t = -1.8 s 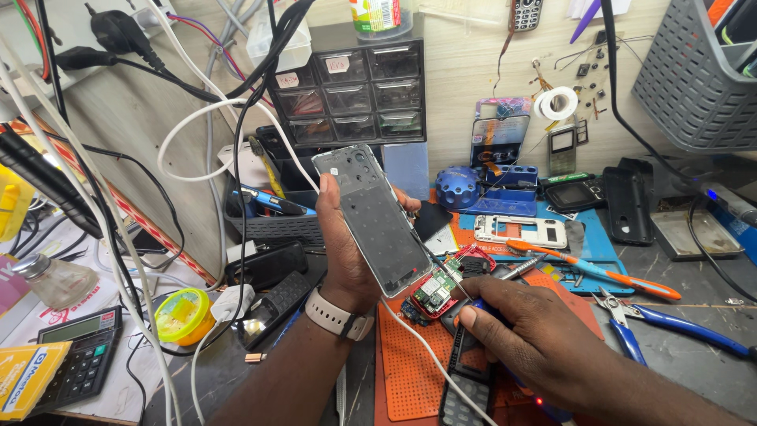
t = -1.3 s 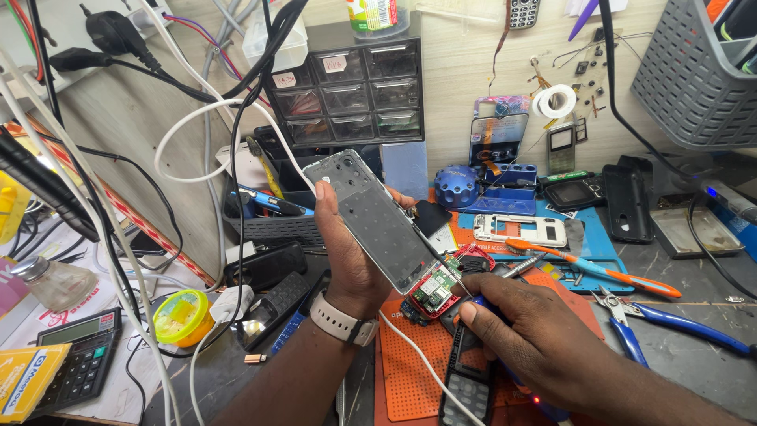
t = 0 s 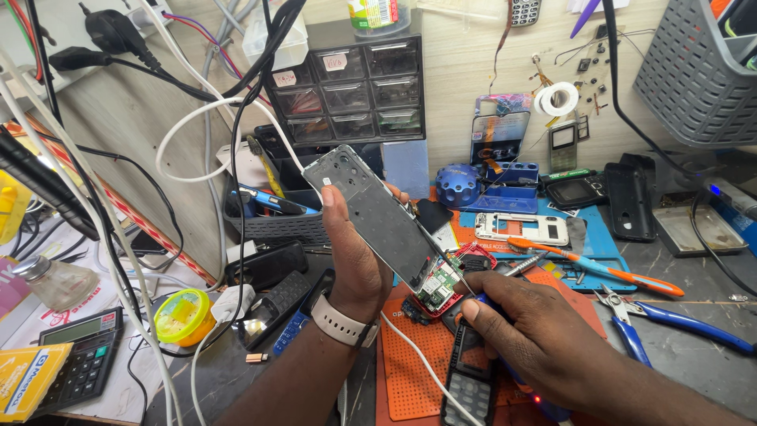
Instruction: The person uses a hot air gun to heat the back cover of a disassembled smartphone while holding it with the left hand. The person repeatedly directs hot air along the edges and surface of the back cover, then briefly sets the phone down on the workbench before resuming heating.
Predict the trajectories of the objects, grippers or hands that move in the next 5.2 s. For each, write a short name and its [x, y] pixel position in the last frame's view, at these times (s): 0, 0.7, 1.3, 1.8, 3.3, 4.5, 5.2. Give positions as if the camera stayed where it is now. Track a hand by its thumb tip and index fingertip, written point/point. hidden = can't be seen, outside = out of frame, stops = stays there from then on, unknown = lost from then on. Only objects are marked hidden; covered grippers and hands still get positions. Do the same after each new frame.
gray smartphone back cover: [371, 217] [375, 219] [378, 221] [379, 222] [370, 220] [397, 220] [406, 188]
left hand: [318, 193]/[388, 194] [316, 188]/[387, 190] [320, 184]/[393, 195] [317, 189]/[392, 194] [306, 186]/[383, 193] [344, 174]/[409, 185] [403, 191]/[407, 168]
right hand: [469, 306]/[453, 299] [467, 305]/[450, 304] [465, 307]/[447, 298] [469, 306]/[456, 303] [477, 292]/[467, 292] [481, 298]/[473, 286] [483, 301]/[471, 287]

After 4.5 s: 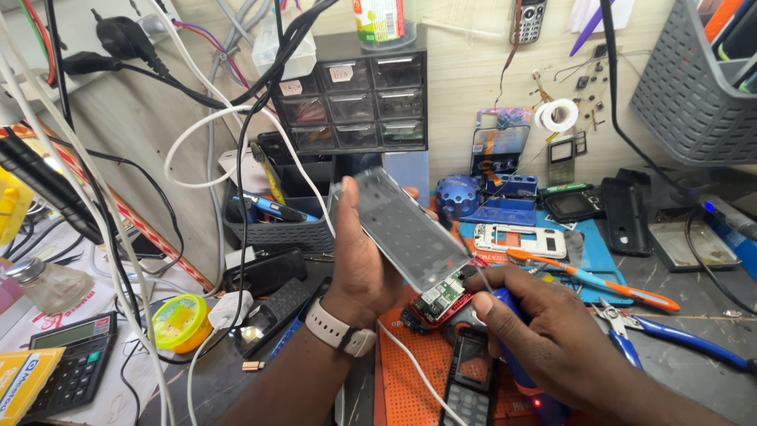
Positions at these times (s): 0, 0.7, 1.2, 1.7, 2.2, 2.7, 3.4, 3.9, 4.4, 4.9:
gray smartphone back cover: [400, 228] [408, 197] [410, 197] [411, 196] [414, 201] [417, 203] [419, 203] [418, 215] stops
left hand: [349, 182]/[412, 194] [406, 200]/[410, 178] [408, 201]/[414, 182] [409, 202]/[413, 181] [411, 204]/[418, 185] [411, 204]/[417, 182] [410, 204]/[418, 181] [413, 212]/[428, 196] [406, 215]/[418, 197] [407, 218]/[420, 201]

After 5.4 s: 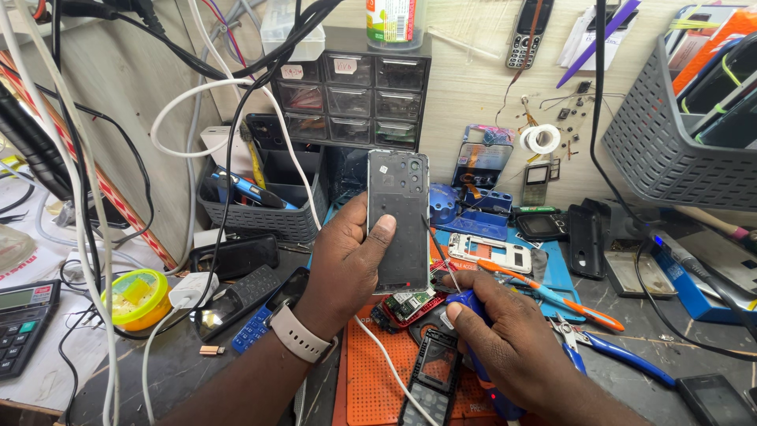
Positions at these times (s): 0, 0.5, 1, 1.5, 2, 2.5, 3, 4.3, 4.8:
blue corded tool with metal tip: [477, 343] [476, 344] [476, 344] [478, 342] [478, 341] [475, 341] [476, 342] [485, 313] [484, 348]
right hand: [445, 304]/[441, 283] [446, 304]/[440, 284] [445, 303]/[441, 283] [446, 301]/[447, 280] [449, 302]/[445, 282] [449, 302]/[446, 279] [448, 303]/[440, 285] [490, 290]/[487, 254] [497, 361]/[507, 285]

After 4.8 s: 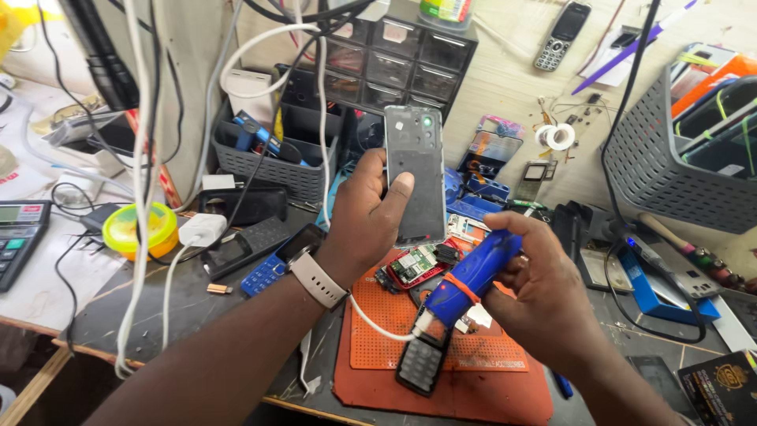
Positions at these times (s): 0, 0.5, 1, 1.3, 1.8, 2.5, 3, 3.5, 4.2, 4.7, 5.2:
gray smartphone back cover: [415, 174] [374, 140] [380, 376] [413, 280] [420, 273] [418, 277] [419, 281] [418, 279] [416, 280] [419, 281] [422, 271]
blue corded tool with metal tip: [471, 277] [492, 270] [585, 299] [514, 397] [478, 411] [474, 386] [476, 387] [475, 386] [475, 386] [479, 385] [495, 401]
left hand: [408, 176]/[408, 165] [325, 186]/[330, 150] [373, 358]/[370, 359] [416, 271]/[422, 261] [415, 270]/[422, 249] [410, 272]/[427, 252] [414, 275]/[433, 251] [413, 273]/[432, 251] [410, 273]/[429, 250] [410, 274]/[430, 249] [416, 268]/[433, 240]
right hand: [481, 287]/[492, 226] [497, 259]/[525, 211] [537, 262]/[590, 228] [477, 357]/[526, 334] [446, 379]/[474, 349] [448, 381]/[475, 350] [451, 377]/[478, 350] [450, 372]/[474, 348] [452, 378]/[478, 348] [457, 376]/[482, 345] [461, 362]/[485, 340]

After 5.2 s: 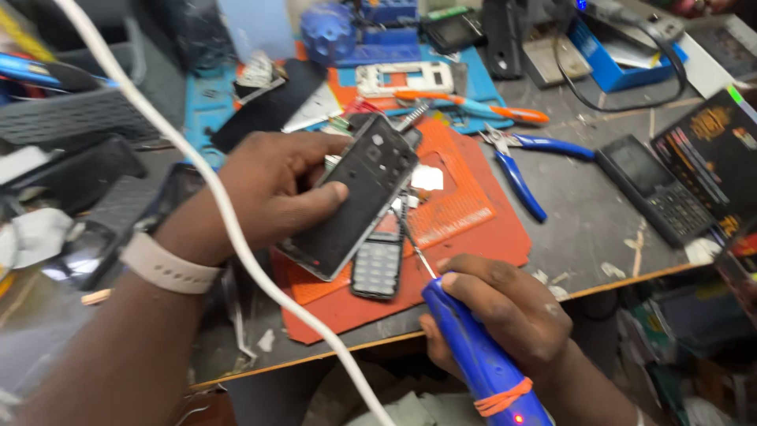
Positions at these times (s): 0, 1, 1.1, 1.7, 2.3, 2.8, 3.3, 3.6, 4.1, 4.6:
gray smartphone back cover: [351, 195] [357, 213] [358, 212] [359, 213] [358, 213] [358, 214] [360, 212] [343, 208] [348, 216] [351, 216]
blue corded tool with metal tip: [475, 350] [470, 345] [470, 346] [472, 345] [472, 344] [469, 343] [471, 340] [454, 323] [441, 302] [453, 319]
left hand: [340, 195]/[356, 146] [348, 207]/[369, 164] [349, 208]/[370, 164] [346, 207]/[368, 163] [347, 208]/[370, 167] [347, 208]/[367, 163] [347, 209]/[367, 164] [343, 203]/[360, 158] [338, 208]/[361, 165] [337, 210]/[357, 165]
right hand: [425, 305]/[449, 275] [427, 322]/[447, 287] [431, 316]/[450, 283] [428, 321]/[449, 285] [429, 317]/[452, 282] [428, 320]/[450, 286] [428, 319]/[451, 283] [429, 302]/[450, 269] [453, 307]/[452, 281] [424, 317]/[452, 280]

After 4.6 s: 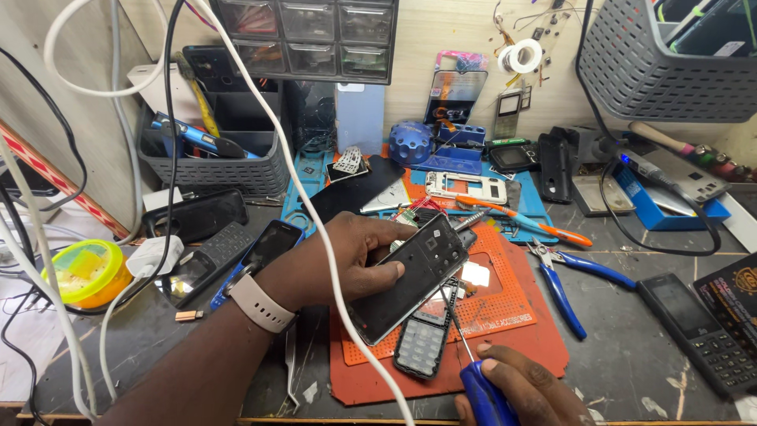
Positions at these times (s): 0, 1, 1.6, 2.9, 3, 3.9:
gray smartphone back cover: [407, 278] [404, 280] [405, 280] [409, 271] [411, 256] [412, 221]
blue corded tool with metal tip: [487, 395] [490, 400] [484, 404] [537, 401] [588, 374] [588, 324]
left hand: [397, 271]/[418, 235] [394, 273]/[417, 235] [396, 273]/[417, 235] [400, 261]/[414, 242] [408, 244]/[420, 230] [407, 201]/[411, 187]
right hand: [458, 387]/[492, 356] [462, 386]/[491, 355] [458, 392]/[487, 358] [484, 370]/[509, 326] [513, 350]/[533, 298] [532, 346]/[504, 291]

